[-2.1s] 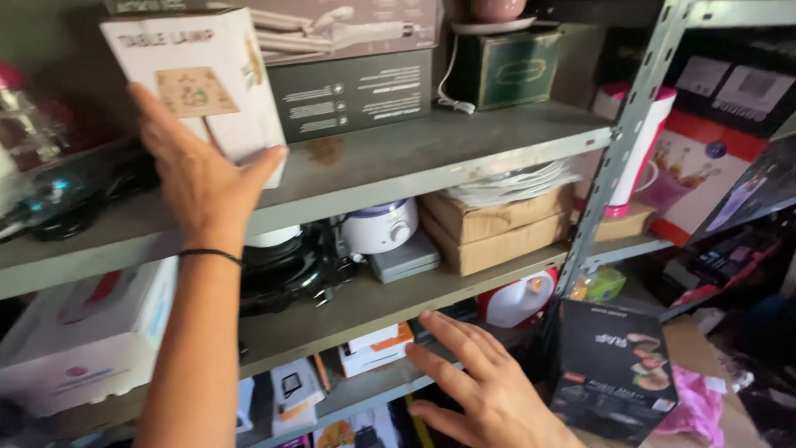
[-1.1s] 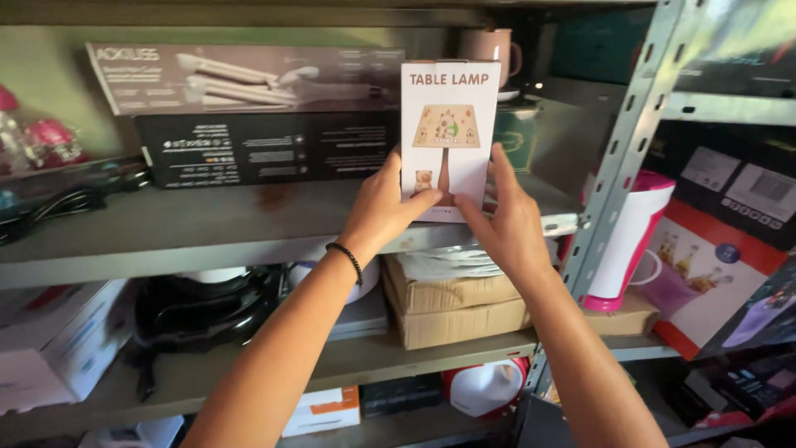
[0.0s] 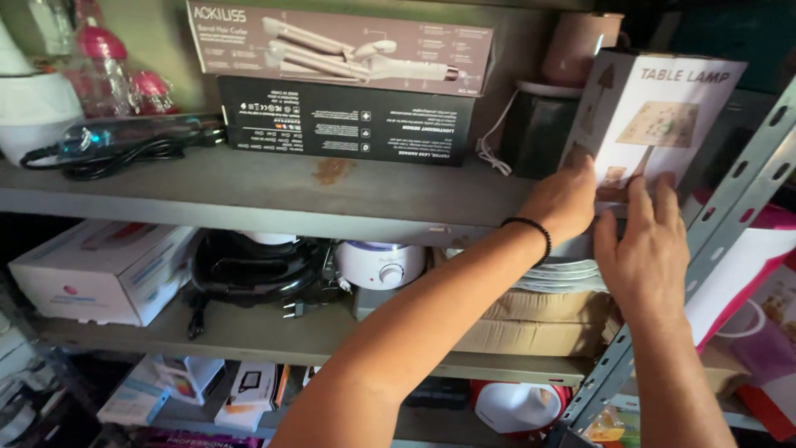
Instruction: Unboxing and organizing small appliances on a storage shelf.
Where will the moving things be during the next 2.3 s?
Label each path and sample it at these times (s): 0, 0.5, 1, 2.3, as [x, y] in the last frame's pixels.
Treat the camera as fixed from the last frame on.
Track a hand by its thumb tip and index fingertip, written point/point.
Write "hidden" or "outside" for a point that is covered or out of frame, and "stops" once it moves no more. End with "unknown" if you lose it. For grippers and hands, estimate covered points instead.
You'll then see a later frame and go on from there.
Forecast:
white table lamp box: [649, 127] [648, 132] [628, 168] [518, 154]
left hand: [584, 193]/[583, 167] [579, 187]/[585, 152] [610, 215]/[572, 164] [171, 164]/[138, 125]
right hand: [609, 216]/[637, 177] [589, 227]/[607, 193] [592, 260]/[611, 216] unknown

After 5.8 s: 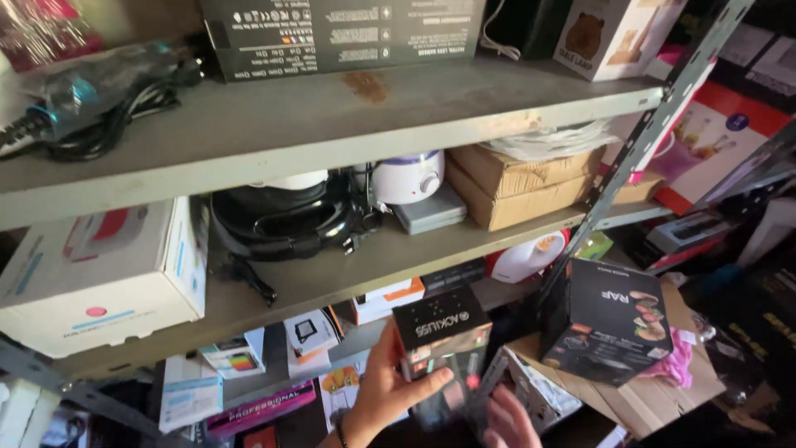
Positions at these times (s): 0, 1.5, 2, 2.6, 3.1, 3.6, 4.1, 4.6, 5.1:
black and red hair straightener box: [445, 367] [395, 407] [385, 409] [365, 410] [349, 410] [357, 402] [443, 417] [442, 405] [427, 396]
left hand: [449, 376]/[430, 323] outside/[471, 372] outside/[471, 384] outside/[471, 394] outside/[458, 388] outside/[457, 383] outside/[426, 360] outside/[422, 355] [442, 436]/[399, 343]
right hand: [488, 429]/[498, 385] [495, 417]/[480, 373] [487, 423]/[484, 394] [481, 428]/[489, 416] [466, 431]/[475, 409] [499, 415]/[502, 399] [478, 371]/[470, 338] [487, 440]/[465, 387] outside/[462, 412]

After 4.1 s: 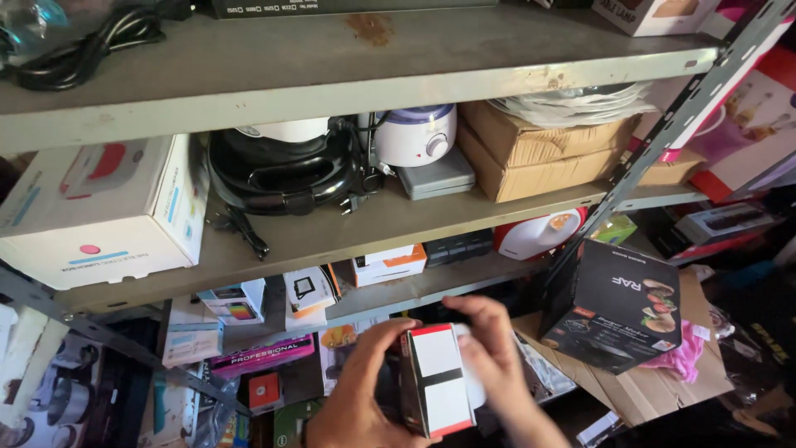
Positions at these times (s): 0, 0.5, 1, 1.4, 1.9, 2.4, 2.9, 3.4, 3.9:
black and red hair straightener box: [423, 380] [422, 367] [408, 358] [413, 370] [379, 384] [380, 376] [379, 383] [353, 381] [331, 382]
plastic-wrapped black hair straightener with cord: [87, 27] [87, 27] [87, 27] [87, 27] [87, 27] [87, 27] [87, 27] [87, 27] [106, 19]
left hand: [436, 432]/[410, 323] [435, 413]/[409, 317] [421, 398]/[388, 304] [422, 427]/[395, 311] [430, 430]/[409, 337] [397, 386]/[406, 345] [341, 400]/[345, 348] [311, 381]/[322, 354] [287, 386]/[303, 354]
right hand: [464, 339]/[461, 306] [461, 406]/[447, 353] [449, 420]/[440, 377] [434, 413]/[440, 396] [442, 402]/[433, 333] [430, 415]/[417, 343] [287, 254]/[268, 170] [153, 64]/outside [135, 65]/outside

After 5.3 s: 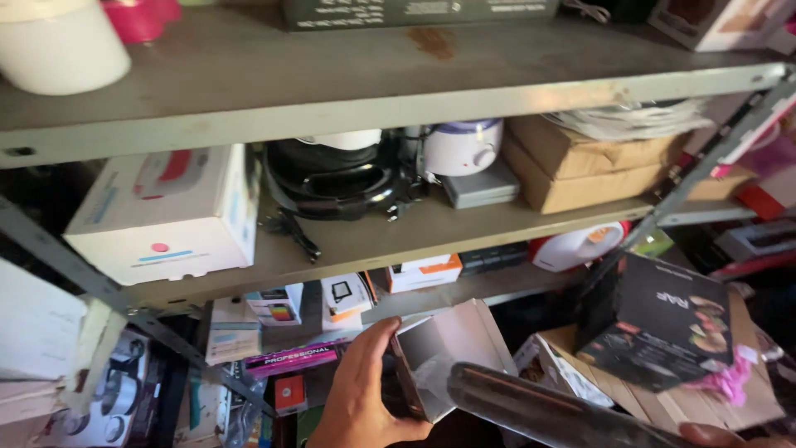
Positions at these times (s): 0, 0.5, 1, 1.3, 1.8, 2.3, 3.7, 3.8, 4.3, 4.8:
black and red hair straightener box: [429, 371] [423, 381] [409, 404] [469, 416] [471, 423] [458, 408] [478, 420] [473, 419] [470, 415] [465, 415]
plastic-wrapped black hair straightener with cord: hidden [559, 425] [503, 374] [503, 367] [499, 360] [449, 376] [493, 418] [494, 418] [495, 425] [481, 419]
left hand: [437, 407]/[394, 321] [477, 447]/[454, 360] [475, 437]/[453, 365] outside/[456, 365] outside/[465, 373] outside/[437, 371] outside/[454, 363] outside/[456, 363] outside/[452, 360] outside/[455, 365]

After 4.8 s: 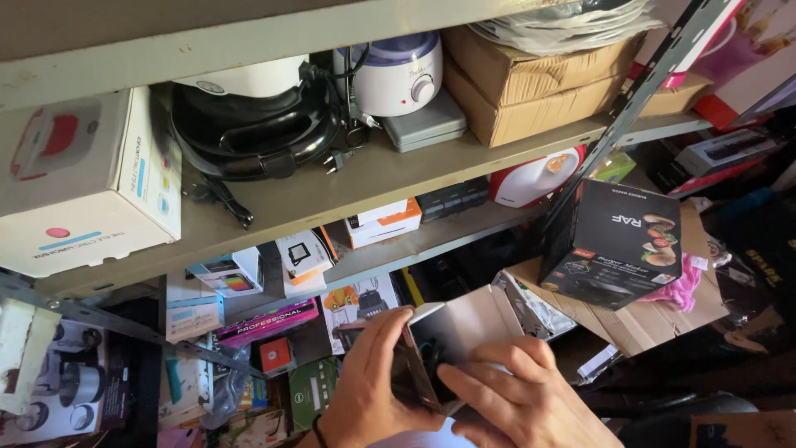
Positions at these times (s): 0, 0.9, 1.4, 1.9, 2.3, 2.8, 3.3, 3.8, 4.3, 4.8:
black and red hair straightener box: [423, 358] [434, 350] [423, 336] [473, 352] [469, 351] [464, 366] [471, 358] [466, 352] [452, 363] [444, 354]
plastic-wrapped black hair straightener with cord: [435, 361] [425, 346] [419, 337] [486, 333] [469, 332] hidden hidden hidden hidden hidden
left hand: [436, 406]/[409, 312] [448, 390]/[404, 301] [444, 376]/[385, 285] [443, 396]/[406, 295] [444, 369]/[439, 301] [427, 357]/[427, 323] [448, 337]/[435, 274] [448, 336]/[414, 257] [431, 288]/[446, 283] [444, 308]/[434, 291]
right hand: [451, 421]/[446, 373] [465, 392]/[440, 340] [465, 379]/[530, 371] [469, 379]/[484, 336] [498, 341]/[475, 266] [507, 399]/[500, 358] [565, 300]/[548, 227] [525, 295]/[507, 282] [504, 290]/[485, 290] [482, 301]/[477, 295]

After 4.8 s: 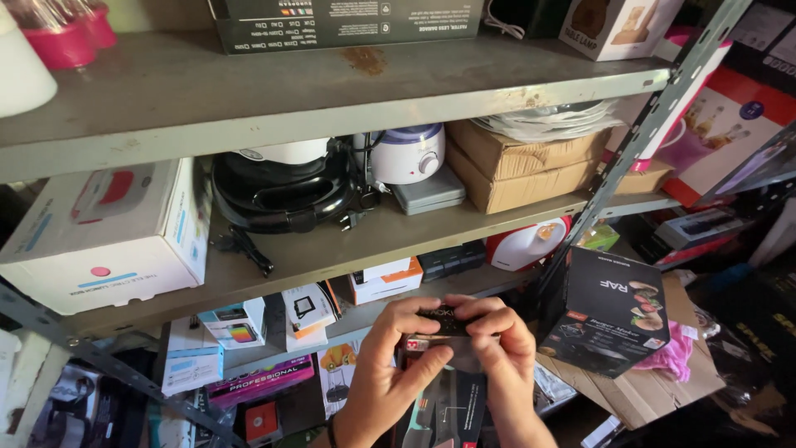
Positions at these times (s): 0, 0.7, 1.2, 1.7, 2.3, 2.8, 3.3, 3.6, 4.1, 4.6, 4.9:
black and red hair straightener box: [442, 392] [426, 277] [390, 78] [383, 58] [373, 37] [375, 22] [373, 20] [370, 21] [371, 18] [367, 22] [363, 14]
left hand: [442, 347]/[433, 332] [296, 375]/[288, 262] [265, 88]/[207, 51] [280, 76]/[240, 41] [270, 35]/[245, 37] [268, 49]/outside [269, 50]/[233, 12] [261, 45]/[231, 11] [246, 21]/outside [243, 43]/[250, 19] [258, 43]/[249, 25]
right hand: [476, 342]/[471, 338] [508, 313]/[526, 270] [434, 111]/[446, 38] [466, 66]/[508, 4] [471, 23]/[477, 20] [470, 40]/outside [470, 41]/[486, 5] [469, 29]/[483, 3] [479, 29]/[481, 1] [482, 29]/outside [470, 10]/outside

